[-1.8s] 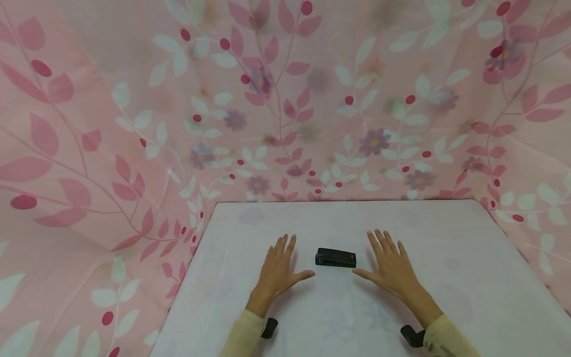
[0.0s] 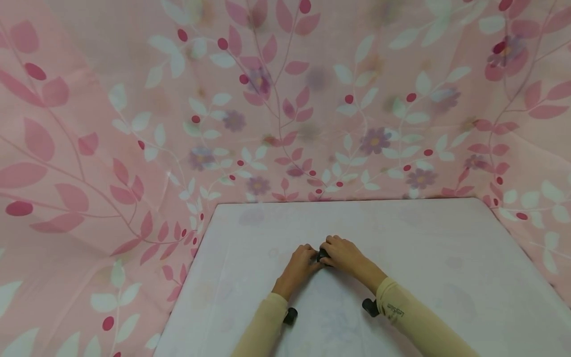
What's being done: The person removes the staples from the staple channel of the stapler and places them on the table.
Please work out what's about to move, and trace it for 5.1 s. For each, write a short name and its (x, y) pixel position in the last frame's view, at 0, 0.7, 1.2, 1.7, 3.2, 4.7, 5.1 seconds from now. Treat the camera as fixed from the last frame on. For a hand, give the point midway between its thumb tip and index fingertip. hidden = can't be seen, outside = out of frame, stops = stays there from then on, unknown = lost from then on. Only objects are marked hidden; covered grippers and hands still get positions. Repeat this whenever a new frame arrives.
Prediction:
black stapler: (324, 256) (327, 256) (341, 260) (346, 260) (339, 261) (331, 260) (329, 261)
right hand: (321, 257) (322, 253) (349, 246) (386, 250) (341, 249) (328, 259) (328, 255)

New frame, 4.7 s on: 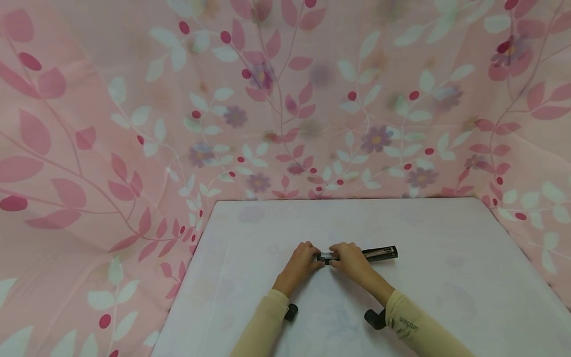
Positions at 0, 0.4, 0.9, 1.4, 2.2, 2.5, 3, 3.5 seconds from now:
black stapler: (332, 259) (330, 260) (328, 260) (329, 260) (331, 260) (336, 261) (344, 259) (344, 259)
strip of silver staples: (327, 256) (326, 256) hidden hidden hidden hidden (355, 278) (356, 284)
right hand: (329, 257) (329, 253) (326, 254) (328, 255) (330, 256) (339, 258) (356, 279) (358, 284)

